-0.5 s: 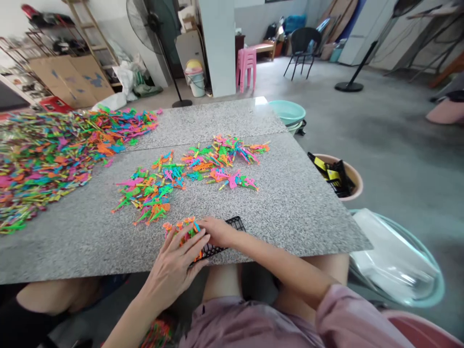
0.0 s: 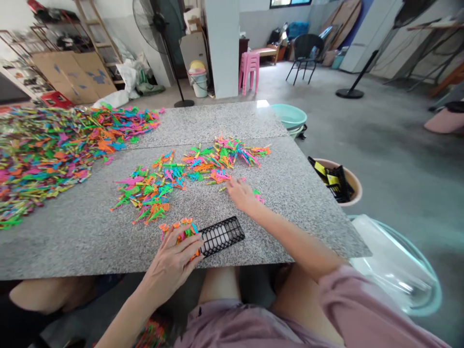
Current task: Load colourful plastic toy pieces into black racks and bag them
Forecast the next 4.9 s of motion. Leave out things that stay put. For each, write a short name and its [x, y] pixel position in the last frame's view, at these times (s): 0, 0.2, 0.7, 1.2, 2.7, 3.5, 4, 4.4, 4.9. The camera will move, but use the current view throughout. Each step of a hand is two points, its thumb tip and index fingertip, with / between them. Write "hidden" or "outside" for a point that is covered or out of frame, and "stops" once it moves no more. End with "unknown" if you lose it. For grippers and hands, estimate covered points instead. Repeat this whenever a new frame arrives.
pink and blue toy bunch: [240, 184] [239, 187] [233, 199] [233, 220] [191, 242] hidden hidden hidden hidden
green and pink toy bunch: [257, 196] [255, 199] [255, 199] [255, 199] [255, 199] [205, 222] [201, 235] stops
orange and pink toy bunch: [219, 177] [219, 177] [219, 177] [219, 177] [219, 177] [219, 177] [219, 177] [219, 177] [229, 173]
right hand: [236, 194]/[230, 190] [222, 193]/[220, 193] [236, 211]/[237, 206] [235, 231]/[234, 228] [234, 218]/[226, 214] [200, 233]/[197, 224] [197, 236]/[193, 233] [204, 201]/[204, 192] [220, 185]/[226, 179]

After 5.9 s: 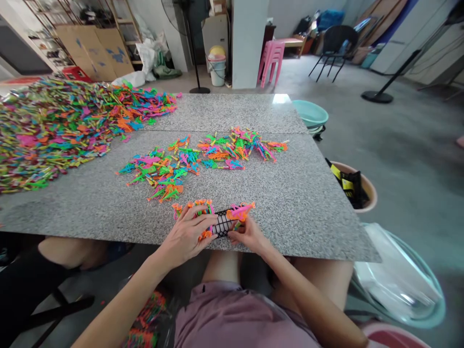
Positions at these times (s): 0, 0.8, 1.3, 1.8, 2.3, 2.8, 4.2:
orange and pink toy bunch: [240, 212] [216, 222] [212, 212] [214, 215] hidden hidden hidden
blue and pink toy bunch: [233, 164] [233, 164] [228, 179] [231, 187] [221, 204] [218, 214] [212, 211]
right hand: [226, 232]/[232, 224] [224, 222]/[218, 214] [229, 185]/[232, 187] [237, 178]/[234, 178] [215, 213]/[214, 210] [217, 216]/[213, 216] [212, 214]/[208, 212]

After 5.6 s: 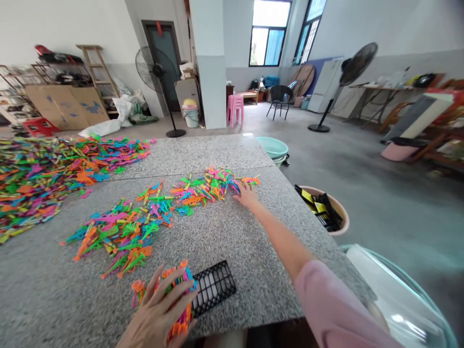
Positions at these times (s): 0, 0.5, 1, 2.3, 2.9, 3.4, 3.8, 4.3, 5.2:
pink and green toy bunch: [238, 187] [242, 221] [221, 273] [194, 281] hidden hidden hidden hidden hidden
blue and pink toy bunch: hidden hidden [233, 197] [233, 197] [233, 197] [234, 215] [234, 236] [200, 269] [196, 279]
left hand: [190, 312]/[202, 292] [194, 313]/[203, 291] [193, 315]/[201, 295] [201, 309]/[203, 295] [201, 308]/[205, 292] [201, 312]/[203, 295] [201, 314]/[204, 295] [201, 311]/[203, 295] [201, 310]/[207, 294]
right hand: [237, 197]/[237, 185] [252, 214]/[245, 210] [216, 294]/[218, 284] [227, 246]/[225, 234] [249, 214]/[249, 214] unknown

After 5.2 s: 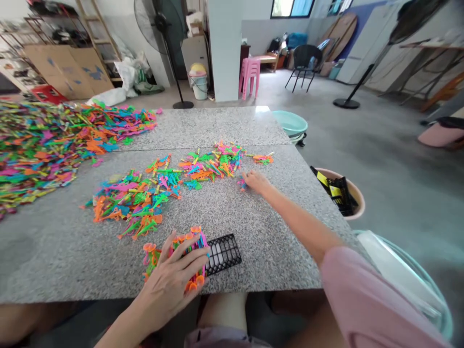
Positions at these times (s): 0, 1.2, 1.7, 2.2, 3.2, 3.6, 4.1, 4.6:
small blue and pink toy bunch: [242, 183] [191, 268] [204, 244] [205, 252] [206, 272] hidden hidden hidden
orange and pink toy bunch: [263, 159] [263, 159] [263, 159] [257, 186] [264, 203] [230, 238] [221, 235] [209, 228]
orange and green toy bunch: hidden hidden hidden [258, 182] [258, 216] stops
right hand: [253, 178]/[245, 171] [217, 275]/[208, 262] [258, 177]/[261, 162] [256, 191]/[262, 190] [252, 222]/[257, 221] [219, 243]/[216, 234] [211, 240]/[209, 234] [206, 234]/[203, 231]

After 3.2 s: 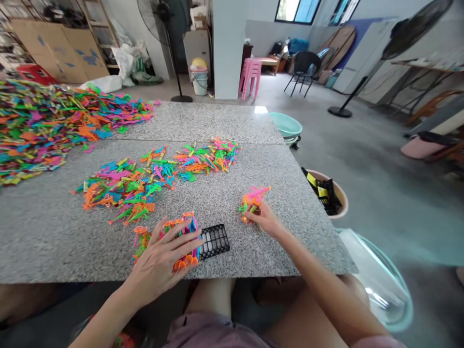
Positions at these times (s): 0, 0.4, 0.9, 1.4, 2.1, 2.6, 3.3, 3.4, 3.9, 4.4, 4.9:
orange and pink toy bunch: [254, 197] [221, 230] [213, 228] [201, 221] [202, 231] [214, 228] [202, 231] [200, 228] [206, 219] [196, 223] [209, 217]
right hand: [243, 216]/[248, 215] [210, 235]/[208, 226] [202, 232]/[200, 226] [198, 226]/[195, 223] [199, 234]/[197, 234] [206, 234]/[205, 234] [196, 232]/[196, 232] [196, 231]/[195, 232] [197, 231]/[200, 229] [195, 227]/[191, 226] [198, 230]/[197, 226]

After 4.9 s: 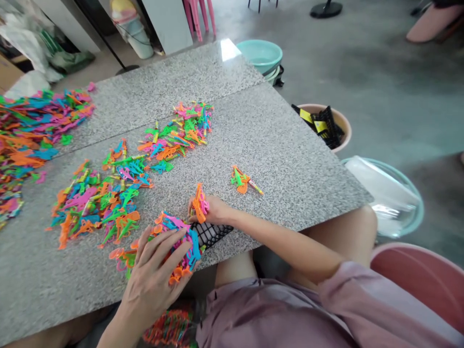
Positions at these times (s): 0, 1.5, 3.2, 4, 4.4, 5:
black plastic rack: [201, 236] [199, 241] [198, 231] [175, 257] stops
orange and pink toy bunch: [199, 204] [185, 228] hidden hidden hidden hidden
orange and green toy bunch: [241, 180] [235, 175] [199, 233] hidden hidden hidden
blue and orange toy piece: hidden [197, 297] hidden [139, 312] [160, 304] [184, 295]
left hand: [188, 260]/[193, 246] [200, 259]/[200, 241] [202, 256]/[202, 239] [136, 298]/[130, 294] unknown
right hand: [194, 221]/[191, 217] [221, 202]/[219, 189] [213, 244]/[207, 246] [235, 211]/[233, 193] [236, 210]/[229, 192] [236, 207]/[232, 192]

